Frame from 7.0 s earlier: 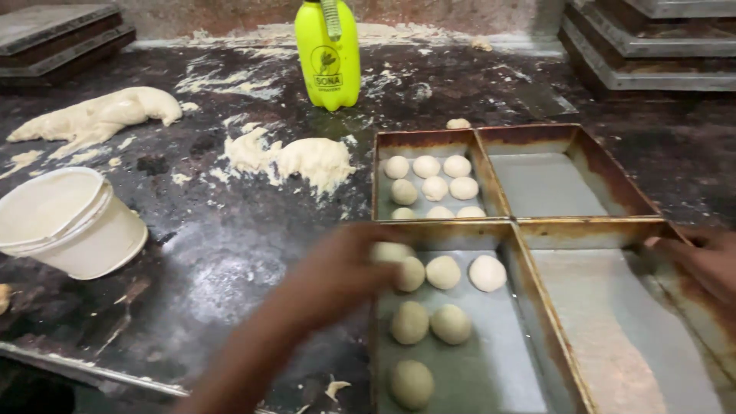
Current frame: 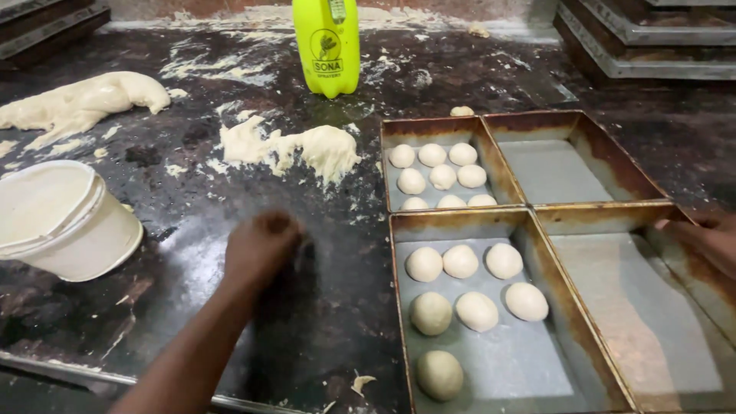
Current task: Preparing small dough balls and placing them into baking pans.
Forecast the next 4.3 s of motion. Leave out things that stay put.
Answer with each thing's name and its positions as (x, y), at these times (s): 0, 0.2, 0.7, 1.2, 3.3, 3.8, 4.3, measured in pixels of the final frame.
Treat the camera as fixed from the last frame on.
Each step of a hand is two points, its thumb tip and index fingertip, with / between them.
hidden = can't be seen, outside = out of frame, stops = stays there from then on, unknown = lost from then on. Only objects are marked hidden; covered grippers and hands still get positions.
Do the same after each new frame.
small dough ball: hidden (230, 289) (477, 385) (490, 379) stops
small dough ball: hidden hidden hidden hidden (211, 269) (247, 256) (312, 257)
left hand: (283, 217)/(275, 219) (264, 287)/(252, 268) (510, 400)/(512, 348) (399, 250)/(408, 247) (236, 244)/(229, 248) (217, 192)/(244, 199) (321, 277)/(318, 263)
right hand: (689, 220)/(686, 217) (661, 225)/(660, 225) (665, 228)/(669, 246) (674, 230)/(671, 236) unknown

